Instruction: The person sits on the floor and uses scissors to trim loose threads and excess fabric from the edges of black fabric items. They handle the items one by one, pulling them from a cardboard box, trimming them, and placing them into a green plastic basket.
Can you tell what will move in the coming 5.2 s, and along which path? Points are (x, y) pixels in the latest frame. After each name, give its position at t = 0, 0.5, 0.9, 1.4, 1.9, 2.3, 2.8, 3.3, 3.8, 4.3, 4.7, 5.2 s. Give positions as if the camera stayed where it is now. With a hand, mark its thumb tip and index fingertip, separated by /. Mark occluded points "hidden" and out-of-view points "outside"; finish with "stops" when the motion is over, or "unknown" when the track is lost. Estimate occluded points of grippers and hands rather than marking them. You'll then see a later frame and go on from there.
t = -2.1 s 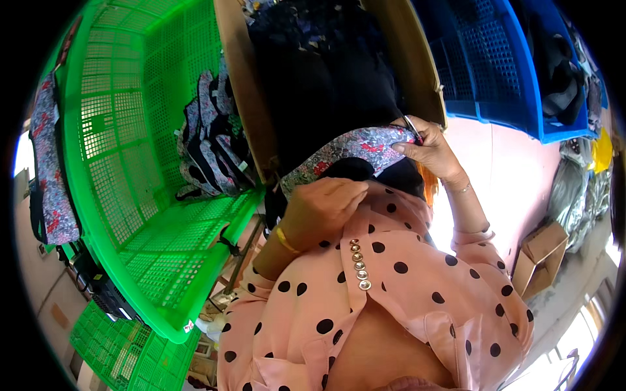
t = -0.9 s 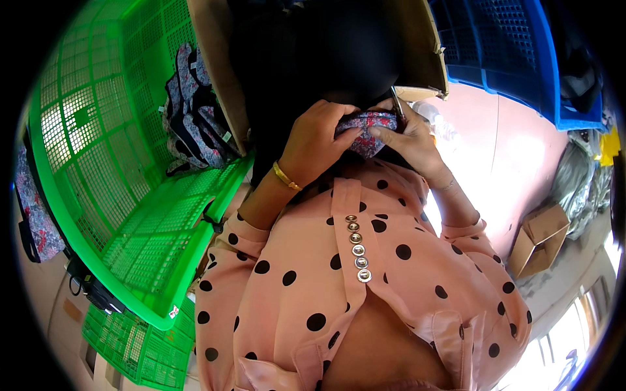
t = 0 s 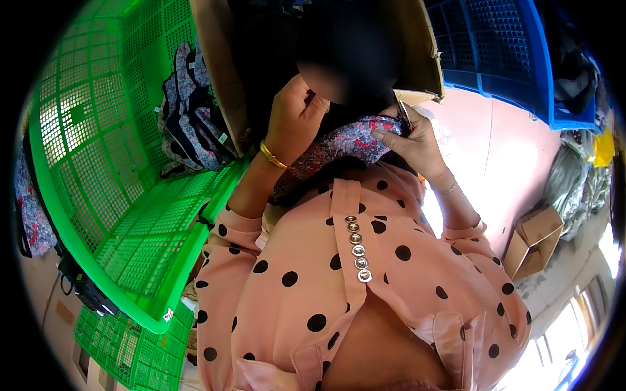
floral and black fabric piece: (352, 143) (365, 140) (358, 138) (369, 142) (370, 142) (367, 143) (364, 141) (364, 143) (364, 133) (327, 74) (314, 80) (332, 89)
small metal thread snips: (403, 116) (401, 114) (406, 109) (404, 124) (402, 128) (398, 135) (393, 120) (378, 117) (401, 120) (403, 60) (428, 30) (406, 70)
left hand: (334, 91)/(331, 92) (362, 120)/(366, 112) (349, 100)/(351, 99) (357, 129)/(362, 116) (362, 127)/(368, 115) (364, 118)/(364, 112) (359, 107)/(357, 106) (358, 107)/(358, 106) (366, 146)/(363, 90) (291, 51)/(297, 28) (242, 77)/(248, 55) (305, 109)/(302, 88)
right hand: (374, 134)/(377, 123) (372, 133)/(378, 122) (395, 121)/(408, 114) (382, 134)/(393, 118) (380, 136)/(389, 126) (380, 137)/(388, 127) (389, 129)/(398, 119) (374, 128)/(395, 119) (379, 136)/(383, 125) (374, 73)/(371, 57) (412, 37)/(393, 47) (415, 113)/(409, 120)

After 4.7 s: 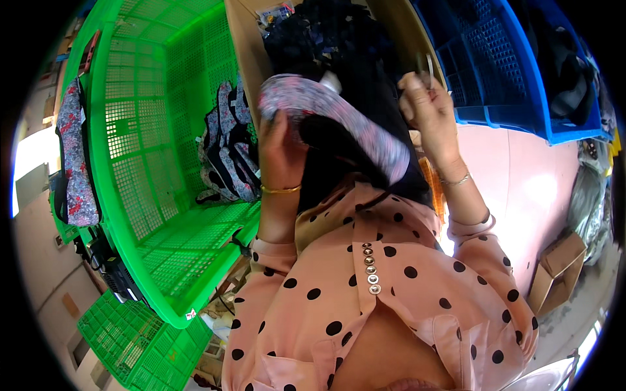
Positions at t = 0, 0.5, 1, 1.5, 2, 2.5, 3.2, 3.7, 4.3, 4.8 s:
floral and black fabric piece: (340, 122) (353, 131) (348, 150) (348, 147) (344, 143) (351, 124) (376, 159) (384, 165) (385, 205) (365, 211)
small metal thread snips: (425, 74) (414, 111) (403, 138) (394, 127) (411, 115) (405, 99) (401, 137) (445, 114) (406, 168) (376, 185)
left hand: (282, 117)/(287, 99) (332, 146)/(330, 128) (400, 115)/(392, 108) (403, 111)/(399, 107) (377, 75)/(368, 64) (370, 128)/(372, 119) (377, 140)/(380, 126) (383, 155)/(387, 141) (369, 194)/(375, 177) (368, 250)/(380, 215)
right hand: (412, 82)/(400, 92) (426, 149)/(422, 156) (407, 150)/(407, 153) (395, 135)/(395, 136) (416, 116)/(408, 132) (411, 107)/(402, 118) (397, 148)/(417, 135) (444, 127)/(440, 142) (399, 205)/(387, 191) (385, 235)/(368, 198)

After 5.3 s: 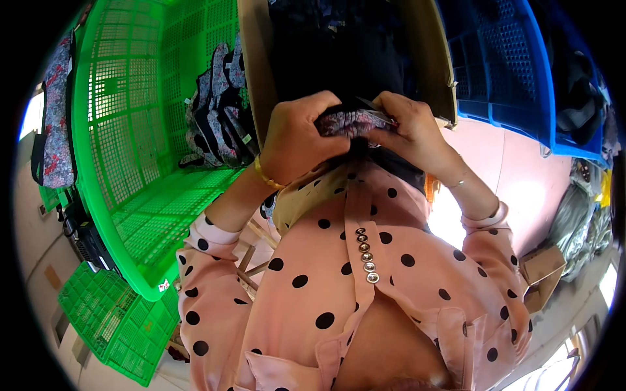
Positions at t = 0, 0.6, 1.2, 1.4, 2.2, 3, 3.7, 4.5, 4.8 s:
floral and black fabric piece: (356, 127) (351, 127) (358, 124) (362, 127) (352, 114) (354, 112) (362, 124) (362, 125) (342, 112)
small metal thread snips: (378, 109) (387, 110) (413, 108) (407, 109) (403, 84) (398, 89) (395, 90) (399, 90) (429, 86)
left hand: (344, 137)/(341, 118) (325, 102)/(330, 90) (347, 100)/(351, 84) (370, 97)/(370, 91) (320, 38)/(315, 33) (365, 84)/(357, 59) (374, 114)/(370, 84) (373, 118)/(371, 84) (340, 91)/(329, 60)
right hand: (365, 138)/(375, 114) (392, 112)/(396, 104) (406, 112)/(416, 114) (400, 117)/(416, 119) (398, 88)/(401, 98) (384, 92)/(388, 79) (400, 94)/(408, 108) (405, 93)/(417, 106) (428, 99)/(419, 93)

